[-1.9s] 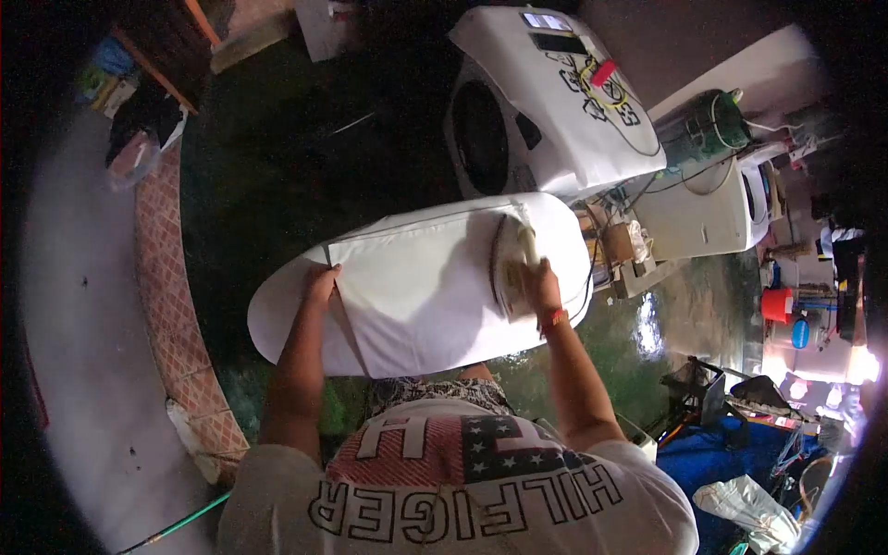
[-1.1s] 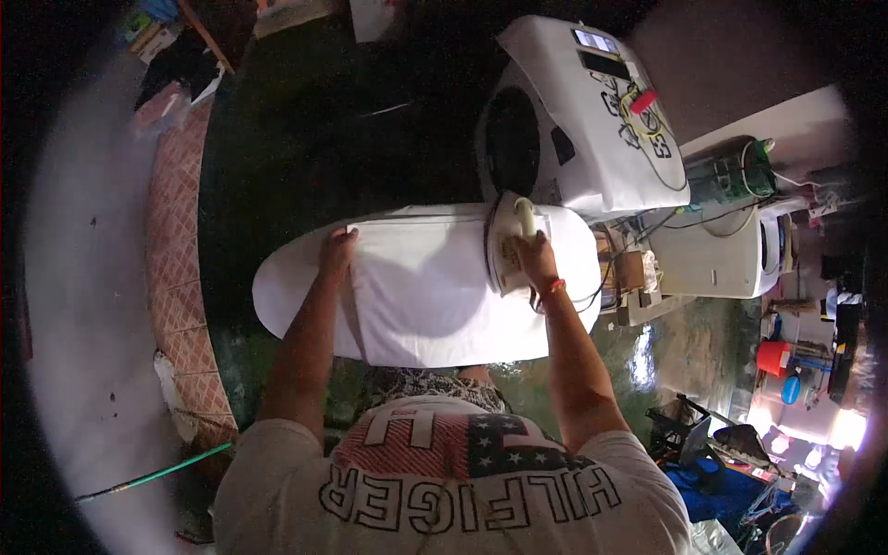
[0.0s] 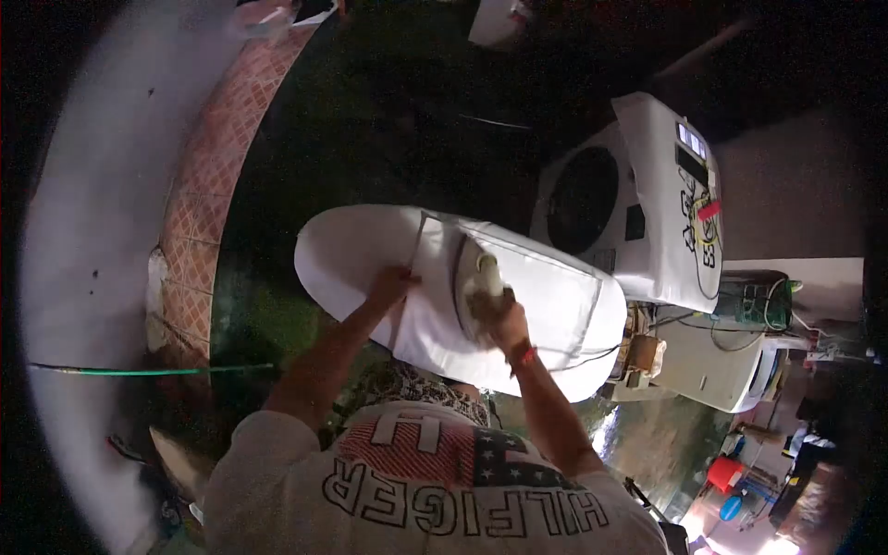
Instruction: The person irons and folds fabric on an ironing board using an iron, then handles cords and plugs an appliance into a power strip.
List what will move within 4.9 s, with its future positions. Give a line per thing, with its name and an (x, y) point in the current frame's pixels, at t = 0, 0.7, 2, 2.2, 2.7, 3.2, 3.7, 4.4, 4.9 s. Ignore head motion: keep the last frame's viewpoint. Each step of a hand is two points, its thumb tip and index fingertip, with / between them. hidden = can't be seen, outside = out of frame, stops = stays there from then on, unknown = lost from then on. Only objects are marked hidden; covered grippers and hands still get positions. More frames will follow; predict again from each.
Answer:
cream clothes iron: (479, 289) (455, 277) (439, 334) (531, 344) (471, 333) (587, 333) (598, 320) (563, 384) (503, 362)
left hand: (420, 281)/(412, 275) (416, 279)/(406, 283) (393, 342)/(390, 340) (395, 345)/(390, 338) (410, 301)/(399, 298) (429, 277)/(422, 282) (422, 269)/(414, 277) (412, 318)/(406, 320) (406, 334)/(403, 335)
right hand: (479, 300)/(493, 295) (458, 279)/(474, 274) (445, 363)/(439, 343) (535, 367)/(544, 357) (478, 354)/(489, 332) (596, 334)/(597, 337) (607, 317)/(605, 321) (571, 400)/(575, 389) (504, 384)/(513, 350)

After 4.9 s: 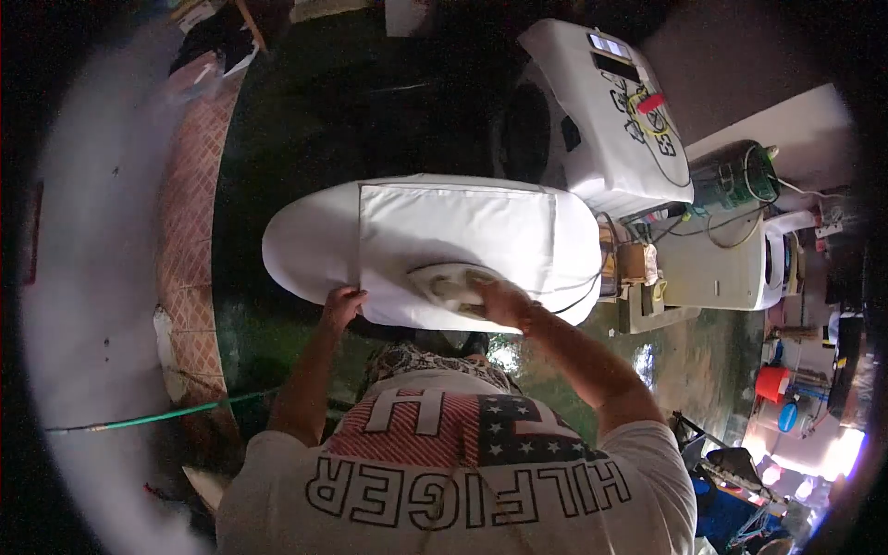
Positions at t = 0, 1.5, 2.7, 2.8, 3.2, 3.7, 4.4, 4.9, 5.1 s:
cream clothes iron: (455, 287) (374, 296) (426, 301) (395, 295) (486, 270) (402, 264) (376, 286) (552, 277) (536, 287)
left hand: (367, 292)/(367, 297) (360, 316)/(354, 310) (339, 324)/(333, 312) (346, 321)/(340, 313) (364, 303)/(358, 307) (363, 306)/(358, 309) (368, 320)/(363, 321) (362, 295)/(359, 297) (367, 254)/(363, 260)
right hand: (464, 310)/(463, 273) (382, 307)/(369, 285) (444, 314)/(431, 279) (409, 311)/(399, 281) (501, 276)/(503, 258) (415, 264)/(409, 242) (377, 296)/(366, 269) (555, 288)/(564, 285) (544, 295)/(552, 294)

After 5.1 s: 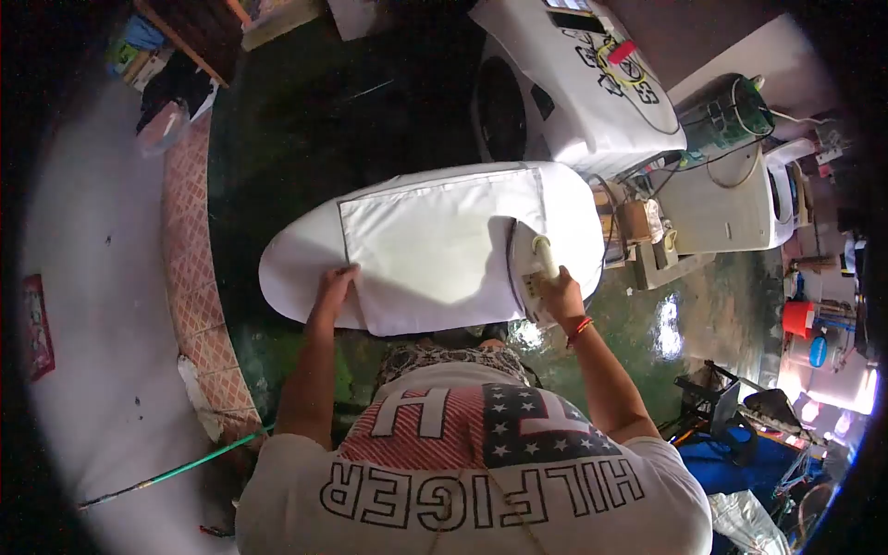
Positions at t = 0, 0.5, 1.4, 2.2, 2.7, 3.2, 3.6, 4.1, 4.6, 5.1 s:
cream clothes iron: (534, 271) (505, 260) (522, 279) (515, 200) (459, 221) (412, 231) (397, 259) (381, 278) (416, 281) (534, 248)
left hand: (358, 271)/(356, 277) (357, 262)/(357, 269) (355, 261)/(349, 271) (353, 263)/(348, 273) (353, 264)/(349, 273) (352, 263)/(354, 268) (350, 262)/(352, 264) (368, 312)/(372, 314) (361, 302)/(364, 307) (360, 256)/(354, 270)
right hand: (543, 278)/(553, 274) (508, 267)/(522, 264) (524, 285)/(534, 293) (518, 193)/(527, 197) (458, 223)/(477, 224) (411, 236)/(434, 229) (397, 268)/(416, 257) (383, 294)/(401, 271) (420, 304)/(436, 280) (541, 250)/(555, 250)

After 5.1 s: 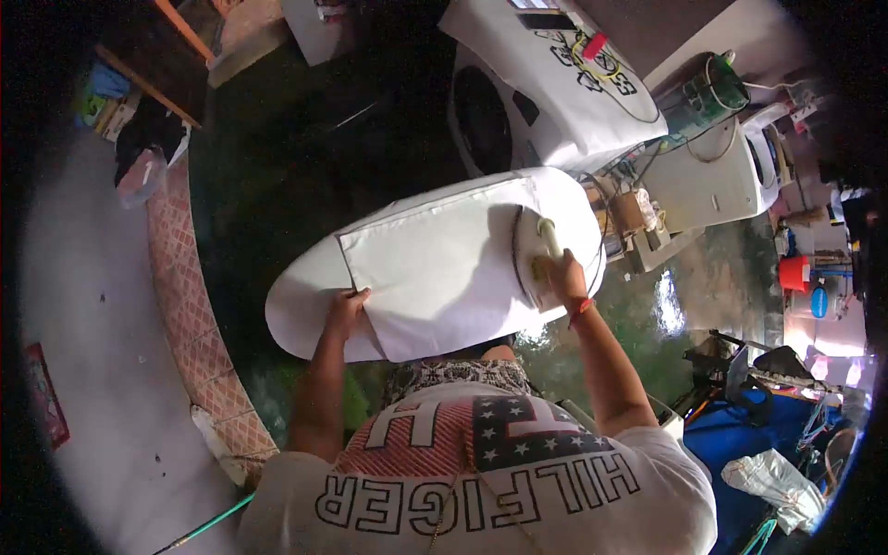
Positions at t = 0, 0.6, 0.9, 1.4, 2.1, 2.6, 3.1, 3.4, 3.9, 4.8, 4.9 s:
cream clothes iron: (540, 257) (542, 277) (522, 231) (398, 310) (450, 318) (395, 337) (402, 320) (482, 303) (453, 312) (550, 267) (557, 265)
left hand: (369, 289)/(364, 303) (368, 290)/(356, 304) (368, 294)/(362, 307) (387, 348)/(385, 353) (387, 355)/(387, 360) (389, 356)/(389, 355) (389, 352)/(392, 357) (381, 350)/(382, 354) (380, 349)/(383, 354) (370, 313)/(363, 316) (369, 303)/(357, 299)
right hand: (547, 258)/(559, 255) (552, 280)/(562, 282) (528, 233)/(533, 231) (414, 328)/(400, 309) (469, 336)/(454, 313) (406, 363)/(384, 345) (408, 347)/(401, 328) (502, 330)/(487, 300) (470, 340)/(457, 326) (562, 277)/(573, 271) (571, 271)/(581, 266)

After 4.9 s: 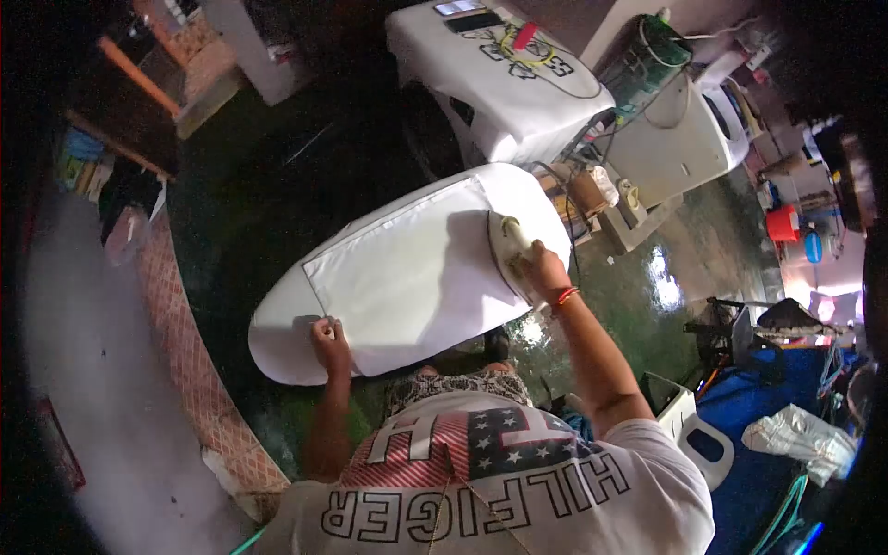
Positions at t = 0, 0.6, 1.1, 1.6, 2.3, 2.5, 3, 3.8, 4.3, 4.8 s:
cream clothes iron: (515, 257) (706, 271) (587, 197) (559, 197) (558, 206) stops
left hand: (337, 322)/(326, 320) (587, 296)/(595, 257) (667, 345)/(671, 344) (640, 303)/(642, 314) (626, 266)/(625, 271) (667, 230)/(666, 236) (696, 77)/(693, 66) (680, 42)/(682, 27) (678, 42)/(683, 31) (674, 45)/(671, 28)
right hand: (523, 259)/(534, 252) (740, 290)/(736, 273) (609, 186)/(607, 189) (572, 185)/(575, 186) (675, 195)/(672, 193) (714, 202)/(712, 202) (753, 121)/(752, 117) (696, 42)/(694, 42) (709, 34)/(706, 33) (690, 31)/(686, 30)

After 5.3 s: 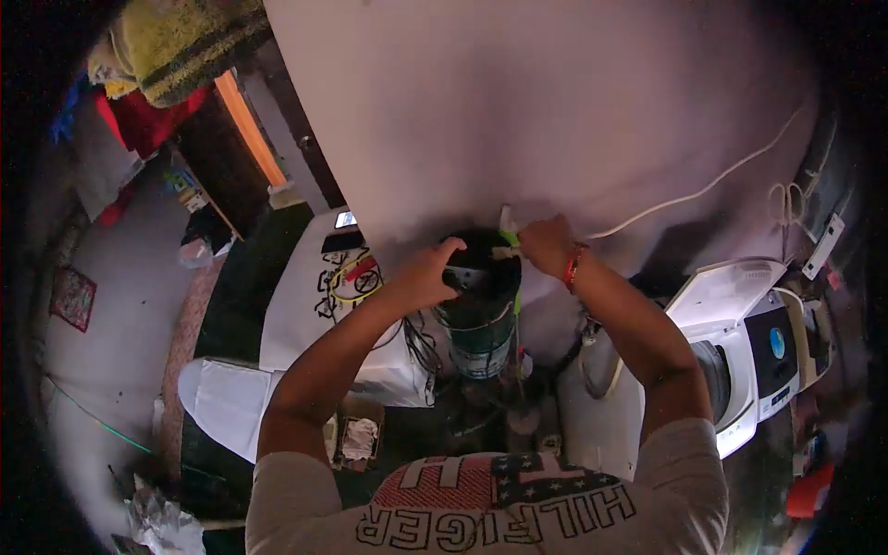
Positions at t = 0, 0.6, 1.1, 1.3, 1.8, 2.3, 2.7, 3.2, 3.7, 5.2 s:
black power strip: (475, 273) (421, 258) (387, 283) (376, 321) (359, 366) (208, 398) (124, 513) (231, 540) (261, 527) hidden
white cord with plug: (666, 204) (610, 230) (610, 230) (610, 230) (610, 230) (610, 230) (610, 230) (610, 230) (610, 230) hidden
left hand: (457, 293)/(463, 248) (407, 297)/(377, 247) (368, 360)/(344, 304) (339, 360)/(378, 345) (356, 415)/(369, 390) (210, 453)/(230, 424) (129, 545)/(120, 505) (231, 554)/(235, 540) (261, 535)/(265, 526) (332, 512)/(336, 508)
right hand: (532, 251)/(526, 237) (478, 299)/(468, 289) (412, 362)/(402, 348) (400, 401)/(392, 385) (413, 415)/(419, 406) (369, 439)/(358, 420) (367, 493)/(346, 483) (396, 434)/(400, 429) (357, 401)/(355, 395) (345, 419)/(342, 411)

